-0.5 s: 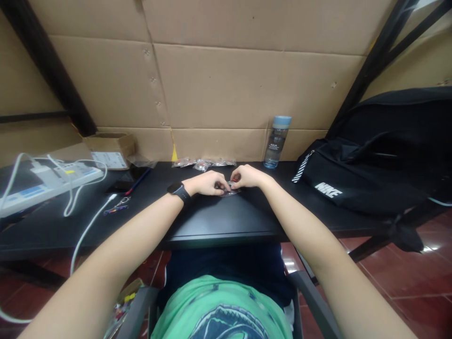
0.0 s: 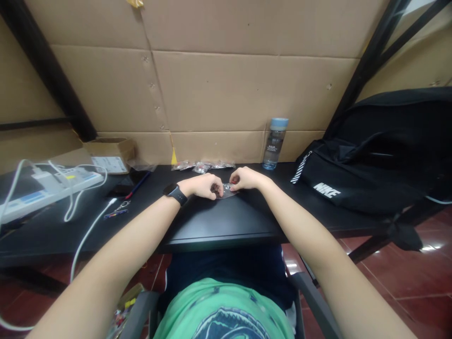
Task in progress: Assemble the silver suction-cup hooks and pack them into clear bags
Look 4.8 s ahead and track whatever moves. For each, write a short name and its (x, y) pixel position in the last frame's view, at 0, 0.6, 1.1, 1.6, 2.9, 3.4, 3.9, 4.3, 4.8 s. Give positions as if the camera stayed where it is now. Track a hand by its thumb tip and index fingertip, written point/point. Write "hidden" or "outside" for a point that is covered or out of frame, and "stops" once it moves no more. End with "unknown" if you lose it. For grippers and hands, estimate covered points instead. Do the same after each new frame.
left hand: (212, 196)/(222, 197) (215, 191)/(232, 191) (215, 190)/(232, 189) (216, 190)/(229, 192) (211, 186)/(213, 185) (211, 186)/(214, 186) (211, 184)/(220, 186) (217, 193)/(226, 186) (217, 194)/(226, 188)

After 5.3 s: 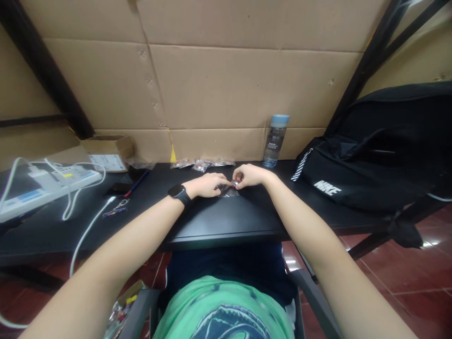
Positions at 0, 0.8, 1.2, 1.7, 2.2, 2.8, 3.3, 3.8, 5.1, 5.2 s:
clear plastic bag: (228, 191) (224, 191) (222, 194) (224, 189) (223, 188) (225, 184) (232, 182) (222, 179) (229, 186) (230, 186)
assembled silver suction cup with red hook: (237, 181) (234, 181) (232, 182) (230, 179) (228, 178) (228, 172) (228, 171) (222, 181) (227, 185) (228, 184)
left hand: (218, 190)/(233, 187) (222, 192)/(228, 187) (225, 192)/(225, 187) (225, 183)/(224, 182) (227, 178)/(224, 177) (228, 172)/(225, 172) (231, 170)/(228, 171) (227, 166)/(223, 167) (220, 184)/(225, 186) (225, 188)/(227, 183)
right hand: (239, 189)/(235, 183) (237, 189)/(232, 180) (236, 187)/(229, 181) (232, 185)/(226, 177) (229, 179)/(224, 174) (227, 170)/(227, 167) (227, 167)/(226, 163) (227, 174)/(226, 156) (234, 183)/(232, 185) (231, 186)/(232, 185)

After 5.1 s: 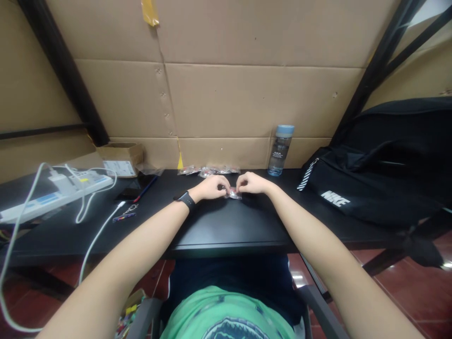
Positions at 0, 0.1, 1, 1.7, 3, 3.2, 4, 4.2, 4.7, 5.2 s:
clear plastic bag: (234, 194) (235, 194) (233, 186) (227, 179) (230, 168) stops
assembled silver suction cup with red hook: (233, 193) (234, 192) (233, 186) (227, 179) hidden hidden hidden hidden hidden hidden
silver suction cup: hidden hidden hidden hidden hidden (259, 188) (262, 186) (261, 187) (263, 180) (237, 195)
left hand: (226, 192)/(231, 194) (231, 196)/(233, 191) (233, 189)/(233, 187) (227, 173)/(227, 177) (221, 183)/(223, 175) (221, 185)/(223, 177) (224, 190)/(230, 184) (223, 186)/(228, 181) (221, 178)/(225, 179) (204, 188)/(203, 184)
right hand: (239, 191)/(238, 193) (237, 194)/(238, 193) (234, 186)/(237, 186) (230, 185)/(223, 175) (245, 181)/(245, 172) (254, 186)/(251, 180) (265, 188)/(257, 185) (265, 191)/(259, 186) (258, 183)/(256, 182) (238, 206)/(234, 198)

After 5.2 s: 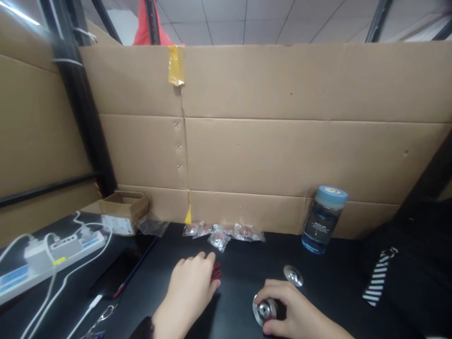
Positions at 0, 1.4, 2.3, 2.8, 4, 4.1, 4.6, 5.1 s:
silver suction cup: (263, 309) (255, 280) (255, 289) (253, 293) (253, 293) (251, 294) (252, 289) (248, 299)
small red hook: (215, 276) (224, 276) (250, 287) (246, 291) (252, 291) (255, 294) (249, 290) (254, 297)
left hand: (212, 283)/(211, 271) (216, 275)/(226, 277) (247, 289)/(248, 293) (246, 292)/(252, 297) (244, 284)/(253, 295) (244, 291)/(251, 300) (246, 292)/(249, 296) (250, 296)/(247, 305)
right hand: (265, 338)/(257, 312) (259, 295)/(251, 276) (259, 309)/(253, 280) (258, 313)/(252, 282) (256, 316)/(255, 277) (257, 318)/(255, 279) (256, 311)/(255, 275) (259, 318)/(252, 286)

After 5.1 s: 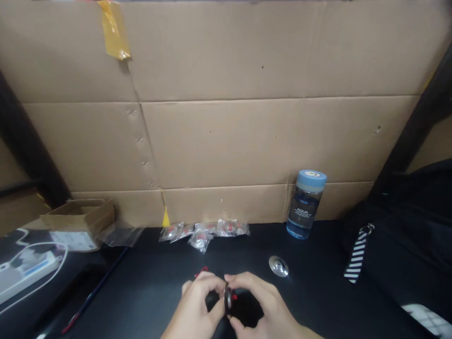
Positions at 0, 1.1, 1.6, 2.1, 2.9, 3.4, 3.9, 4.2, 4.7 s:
silver suction cup: (227, 300) (233, 286) (224, 294) hidden hidden hidden (218, 273) (225, 297) (230, 316)
small red hook: (234, 298) (228, 289) (231, 292) hidden hidden (228, 277) (219, 264) (226, 285) (234, 305)
left hand: (231, 296)/(228, 306) (233, 301)/(230, 270) (221, 309)/(232, 296) (229, 290)/(234, 297) (229, 282)/(233, 286) (226, 277)/(230, 280) (217, 267)/(220, 268) (227, 289)/(227, 289) (211, 288)/(225, 274)
right hand: (241, 318)/(230, 288) (241, 287)/(236, 292) (246, 287)/(240, 298) (244, 291)/(230, 296) (238, 283)/(222, 282) (235, 280)/(225, 282) (242, 284)/(236, 276) (263, 259)/(257, 246) (281, 278)/(272, 270)

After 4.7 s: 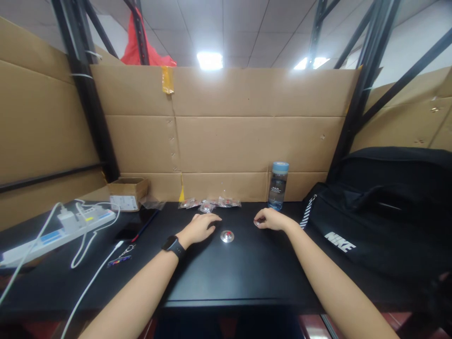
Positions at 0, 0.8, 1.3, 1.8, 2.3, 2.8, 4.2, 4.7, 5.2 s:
silver suction cup: (258, 221) (252, 217) (250, 219) (254, 223) (253, 218) (228, 215) hidden hidden (223, 223)
small red hook: hidden hidden (206, 233) (211, 219) (218, 217) (223, 216) hidden hidden (219, 226)
left hand: (215, 227)/(224, 221) (210, 228)/(207, 230) (204, 234)/(203, 234) (210, 219)/(209, 221) (218, 218)/(220, 218) (227, 220)/(227, 223) unknown
right hand: (259, 227)/(254, 224) (252, 225)/(246, 215) (250, 224)/(245, 218) (255, 231)/(248, 224) (255, 223)/(250, 220) (229, 224)/(226, 210) unknown

